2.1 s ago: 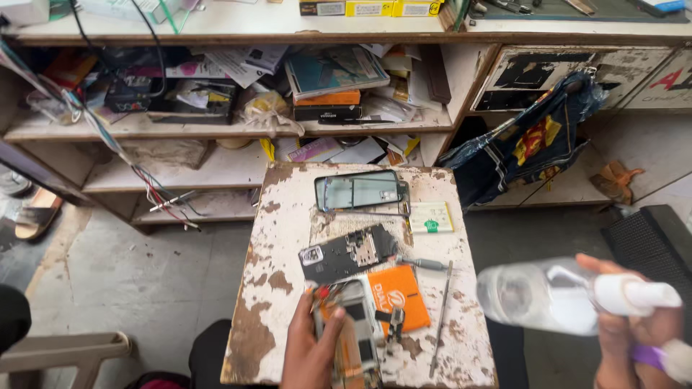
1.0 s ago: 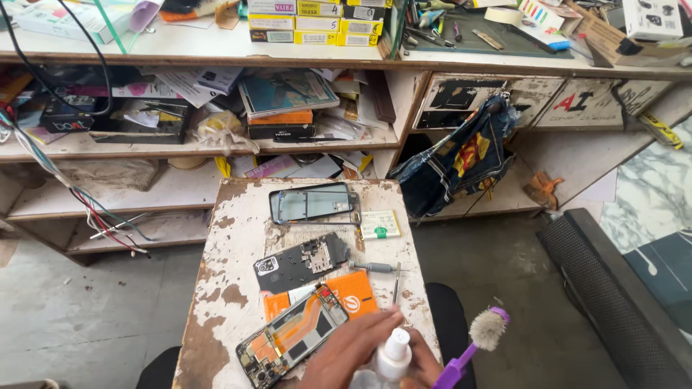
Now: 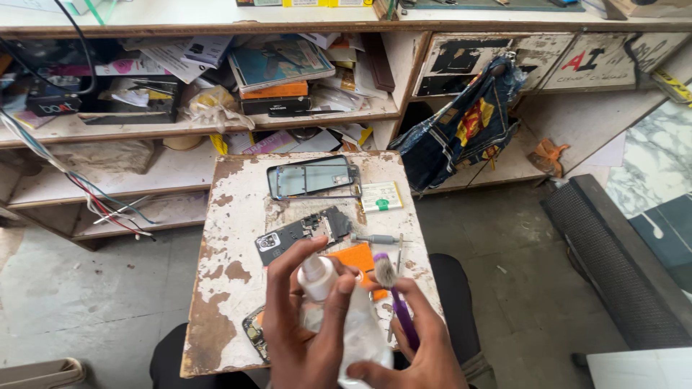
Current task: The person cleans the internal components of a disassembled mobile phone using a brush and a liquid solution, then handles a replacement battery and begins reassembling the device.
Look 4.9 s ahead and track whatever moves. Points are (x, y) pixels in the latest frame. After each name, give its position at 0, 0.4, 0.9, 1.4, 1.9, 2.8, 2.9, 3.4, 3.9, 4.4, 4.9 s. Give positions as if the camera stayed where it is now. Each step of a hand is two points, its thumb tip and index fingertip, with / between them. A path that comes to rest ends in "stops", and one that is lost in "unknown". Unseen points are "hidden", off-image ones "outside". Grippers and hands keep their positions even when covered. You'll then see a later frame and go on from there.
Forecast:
clear spray bottle: (346, 319) (367, 322) (352, 313) (355, 312) (347, 312) (347, 313) (347, 314) (345, 311) (345, 312) (343, 312) (300, 314)
purple toothbrush: (400, 308) (410, 321) (406, 286) (396, 305) (388, 310) (384, 314) (384, 314) (384, 312) (382, 312) (380, 312) (397, 310)
left hand: (352, 284)/(324, 245) (386, 299)/(364, 235) (376, 289)/(366, 246) (376, 294)/(364, 250) (372, 291)/(354, 255) (375, 293)/(359, 254) (375, 293)/(358, 253) (371, 290)/(352, 249) (373, 289)/(352, 252) (370, 292)/(348, 254) (314, 282)/(277, 245)
right hand: (363, 357)/(377, 285) (389, 367)/(377, 309) (417, 306)/(396, 273) (401, 326)/(381, 286) (394, 333)/(375, 296) (393, 339)/(373, 305) (393, 338)/(373, 304) (392, 338)/(374, 301) (390, 338)/(375, 300) (389, 337)/(373, 302) (402, 327)/(379, 299)

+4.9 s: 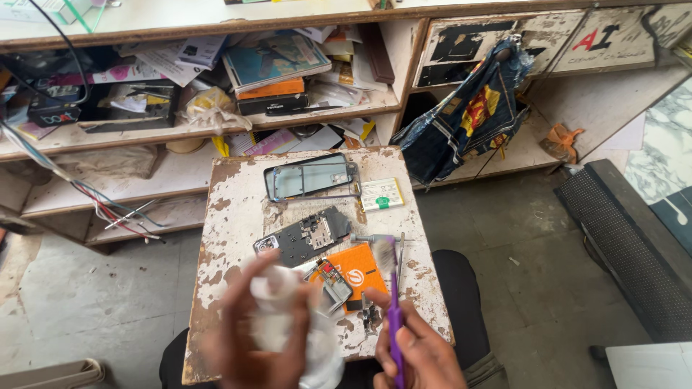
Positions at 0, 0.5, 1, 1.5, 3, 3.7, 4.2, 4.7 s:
clear spray bottle: (290, 324) (192, 260) (204, 254) stops
purple toothbrush: (395, 313) (396, 322) (397, 323) (392, 316) (365, 318) (377, 319) (366, 318) (386, 317)
open phone chassis with orange ribbon cable: (322, 290) (322, 290) (322, 290) (308, 305) (331, 361) (336, 361) (333, 362) (360, 375)
left hand: (304, 290)/(263, 255) (196, 230)/(135, 217) (298, 338)/(265, 286) (327, 337)/(291, 281) (356, 364)/(330, 306) (359, 360)/(338, 305) (357, 360)/(338, 308) outside/(379, 319)
right hand: (399, 331)/(376, 302) (406, 326)/(372, 306) (404, 329)/(377, 311) (396, 322)/(376, 300) (410, 319)/(379, 306) (413, 322)/(384, 309) (406, 323)/(369, 307) (432, 318)/(398, 308)

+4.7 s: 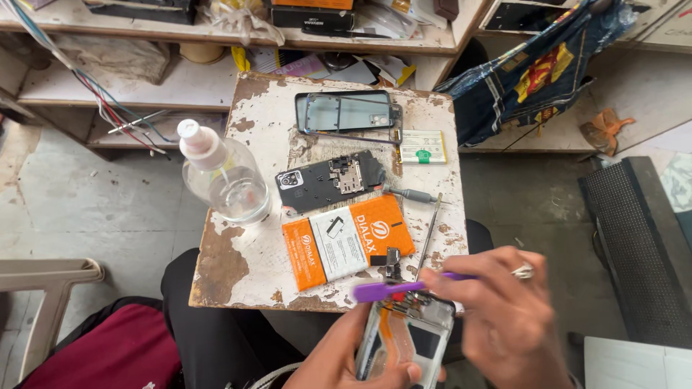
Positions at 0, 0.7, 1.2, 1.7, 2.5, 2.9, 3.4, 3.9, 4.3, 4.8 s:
purple toothbrush: (422, 284) (424, 303) (420, 295) (420, 274) (367, 282) (356, 293) (354, 277) (346, 283) (363, 272) (384, 326)
open phone chassis with orange ribbon cable: (402, 348) (397, 338) (386, 338) (381, 335) (340, 334) (328, 336) (321, 347) (322, 339) (329, 341) (270, 304)
left hand: (411, 363)/(410, 285) (404, 351)/(378, 275) (396, 345)/(365, 271) (387, 342)/(363, 273) (355, 334)/(334, 272) (345, 334)/(319, 270) (332, 337)/(302, 272) (336, 340)/(313, 277) (341, 338)/(322, 277) (179, 297)/(263, 222)
right hand: (472, 294)/(441, 278) (454, 295)/(441, 289) (446, 288)/(434, 285) (436, 284)/(421, 273) (403, 285)/(373, 268) (387, 288)/(364, 277) (377, 282)/(355, 277) (380, 293)/(349, 277) (397, 286)/(373, 270) (395, 326)/(395, 318)

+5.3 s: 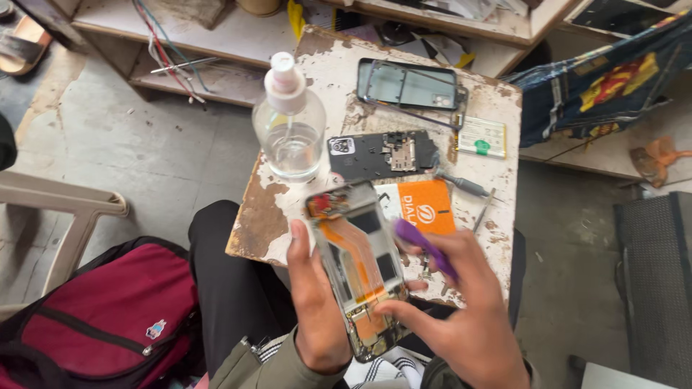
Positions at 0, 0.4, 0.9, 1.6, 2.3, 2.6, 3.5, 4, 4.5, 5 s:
purple toothbrush: (432, 254) (440, 241) (444, 221) (401, 319) (387, 326) (394, 319) (429, 277) (461, 234) (427, 230) (435, 226)
open phone chassis with orange ribbon cable: (357, 270) (379, 285) (367, 286) (316, 260) (320, 260) (324, 255) (348, 261) (421, 322) (407, 294) (424, 299)
left hand: (283, 227)/(372, 211) (368, 263)/(411, 244) (391, 302)/(397, 247) (350, 264)/(310, 195) (350, 264)/(319, 196) (349, 261)/(319, 193) (368, 258)/(339, 201) (435, 339)/(435, 290) (415, 294)/(383, 198) (413, 303)/(416, 286)
right hand: (390, 307)/(423, 239) (384, 300)/(417, 226) (441, 260)/(432, 230) (410, 318)/(407, 305) (404, 312)/(410, 315) (406, 319)/(402, 310) (410, 285)/(410, 263) (438, 276)/(427, 253) (419, 278)/(400, 247) (429, 299)/(408, 263)

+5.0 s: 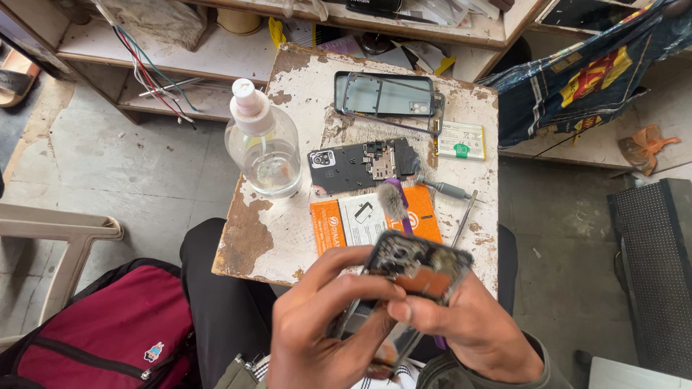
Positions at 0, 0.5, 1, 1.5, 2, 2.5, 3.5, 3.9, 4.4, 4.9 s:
purple toothbrush: (408, 229) (504, 245) (417, 278) (404, 282) (405, 281) (424, 276) (461, 281) (443, 294) (406, 286) (407, 283)
open phone chassis with orange ribbon cable: (398, 303) (380, 299) (356, 294) (363, 298) (363, 300) (361, 311) (380, 303) (367, 289) (360, 285) (356, 284)
left hand: (386, 307)/(385, 291) (385, 300)/(349, 242) (362, 294)/(349, 266) (365, 295)/(355, 278) (365, 296)/(353, 280) (371, 302)/(363, 274) (388, 294)/(379, 262) (373, 270)/(356, 230) (358, 267)/(356, 241) (350, 264)/(348, 240)
right hand: (403, 302)/(385, 267) (492, 290)/(502, 225) (445, 300)/(424, 279) (438, 299)/(411, 282) (436, 297)/(415, 283) (449, 295)/(432, 284) (475, 296)/(467, 278) (445, 301)/(443, 279) (415, 293)/(413, 274) (413, 289)/(405, 267)

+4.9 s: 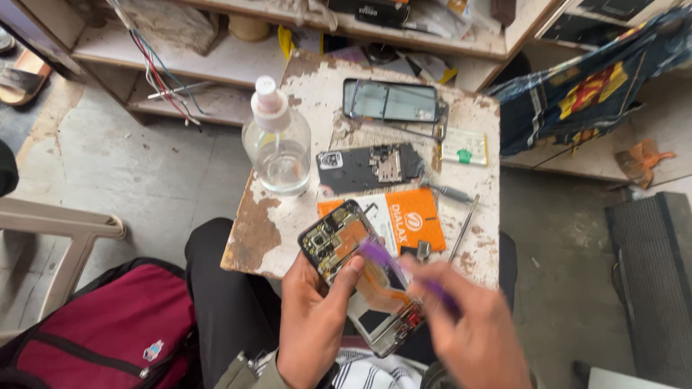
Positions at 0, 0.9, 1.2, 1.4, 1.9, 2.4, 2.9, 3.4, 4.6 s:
purple toothbrush: (411, 278) (440, 262) (413, 288) (404, 291) (393, 279) (386, 300) (383, 282) (408, 272) (437, 228)
open phone chassis with orange ribbon cable: (362, 278) (324, 253) (297, 247) (290, 246) (279, 249) (272, 258) (272, 261) (264, 269) (351, 279)
left hand: (356, 258)/(354, 236) (251, 228)/(295, 170) (204, 237)/(265, 172) (189, 261)/(262, 174) (182, 258)/(255, 180) (170, 270)/(244, 187) (171, 275)/(243, 192) (180, 273)/(254, 209) (282, 242)/(348, 215)
right hand: (417, 284)/(409, 263) (435, 289)/(425, 263) (421, 293)/(418, 281) (412, 293)/(407, 282) (401, 288)/(397, 278) (390, 306)/(390, 295) (386, 294)/(382, 286) (416, 274)/(413, 274) (438, 227)/(440, 215)

